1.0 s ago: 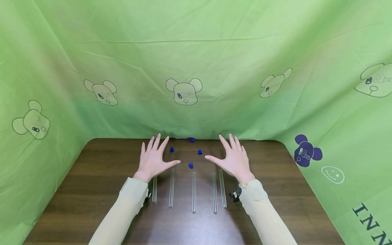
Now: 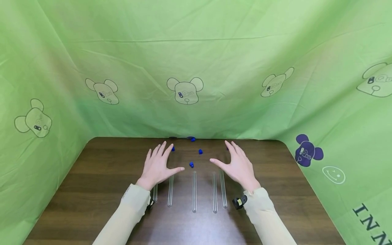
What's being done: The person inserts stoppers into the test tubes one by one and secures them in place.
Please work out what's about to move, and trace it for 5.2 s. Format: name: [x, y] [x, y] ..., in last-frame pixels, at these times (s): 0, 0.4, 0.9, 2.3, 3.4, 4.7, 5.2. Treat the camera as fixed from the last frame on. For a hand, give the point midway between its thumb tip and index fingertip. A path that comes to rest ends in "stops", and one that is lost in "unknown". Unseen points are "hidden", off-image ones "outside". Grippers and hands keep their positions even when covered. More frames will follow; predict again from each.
left hand: [188, 155] [192, 159] [197, 163] [202, 164] [204, 167] [204, 163] [205, 160]
right hand: [229, 149] [231, 152] [232, 157] [233, 176] [233, 181] [234, 178] [234, 177]

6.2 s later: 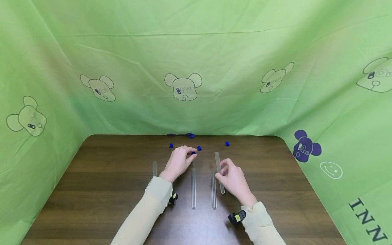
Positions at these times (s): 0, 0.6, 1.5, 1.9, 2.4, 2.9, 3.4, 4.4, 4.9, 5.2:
clear glass test tube: [220, 173] [217, 173] [213, 172] [212, 170] [211, 170] [209, 171] [209, 171] [204, 168] stops
blue stopper: [194, 152] [193, 152] [202, 145] [203, 144] [204, 143] [205, 145] [205, 148] [201, 146] stops
left hand: [207, 153] [207, 151] [214, 144] [215, 142] [216, 141] [216, 143] [216, 143] [215, 147] stops
right hand: [229, 170] [226, 171] [221, 170] [220, 169] [219, 169] [217, 169] [217, 169] [213, 171] stops

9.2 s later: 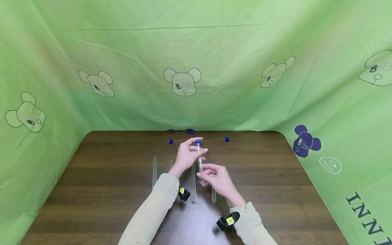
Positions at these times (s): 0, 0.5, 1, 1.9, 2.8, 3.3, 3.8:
clear glass test tube: [201, 165] [202, 164] [203, 165] [209, 163] [221, 163] [226, 163] [233, 165]
blue stopper: [198, 142] [199, 141] [200, 142] [207, 140] [219, 140] [225, 141] [232, 144]
left hand: [215, 144] [216, 145] [216, 145] [213, 142] [205, 144] [201, 145] [195, 143]
right hand: [209, 171] [210, 170] [211, 170] [218, 164] [229, 164] [235, 164] [242, 166]

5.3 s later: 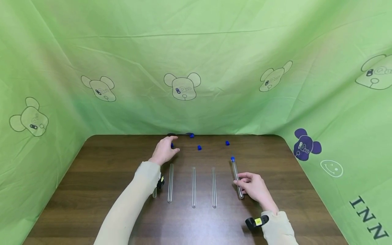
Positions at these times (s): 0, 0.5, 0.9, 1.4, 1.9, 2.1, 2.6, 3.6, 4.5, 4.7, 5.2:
left hand: [189, 143] [186, 146] [182, 147] [181, 150] [181, 149] [182, 149] [184, 148] [185, 147] [186, 147] stops
right hand: [246, 179] [246, 180] [246, 181] [246, 181] [246, 181] [246, 181] [247, 180] [249, 176] [242, 171] [239, 171] [233, 173]

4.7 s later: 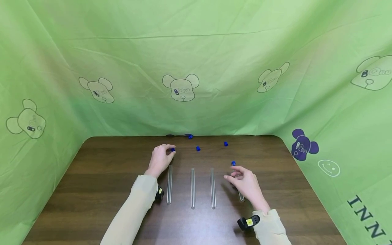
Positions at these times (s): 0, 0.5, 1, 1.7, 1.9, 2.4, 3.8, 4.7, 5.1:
clear glass test tube: [213, 189] [213, 189] [213, 189] [213, 190] [214, 190] [214, 190] [213, 181] [210, 178] [208, 178]
blue stopper: [173, 150] [176, 150] [178, 152] [179, 154] [180, 154] [182, 152] [185, 150] [189, 147] [192, 149]
left hand: [186, 149] [188, 149] [191, 151] [192, 153] [193, 153] [194, 152] [197, 150] [201, 147] [204, 148]
right hand: [238, 171] [232, 174] [225, 182] [223, 187] [223, 188] [224, 187] [222, 179] [218, 177] [216, 177]

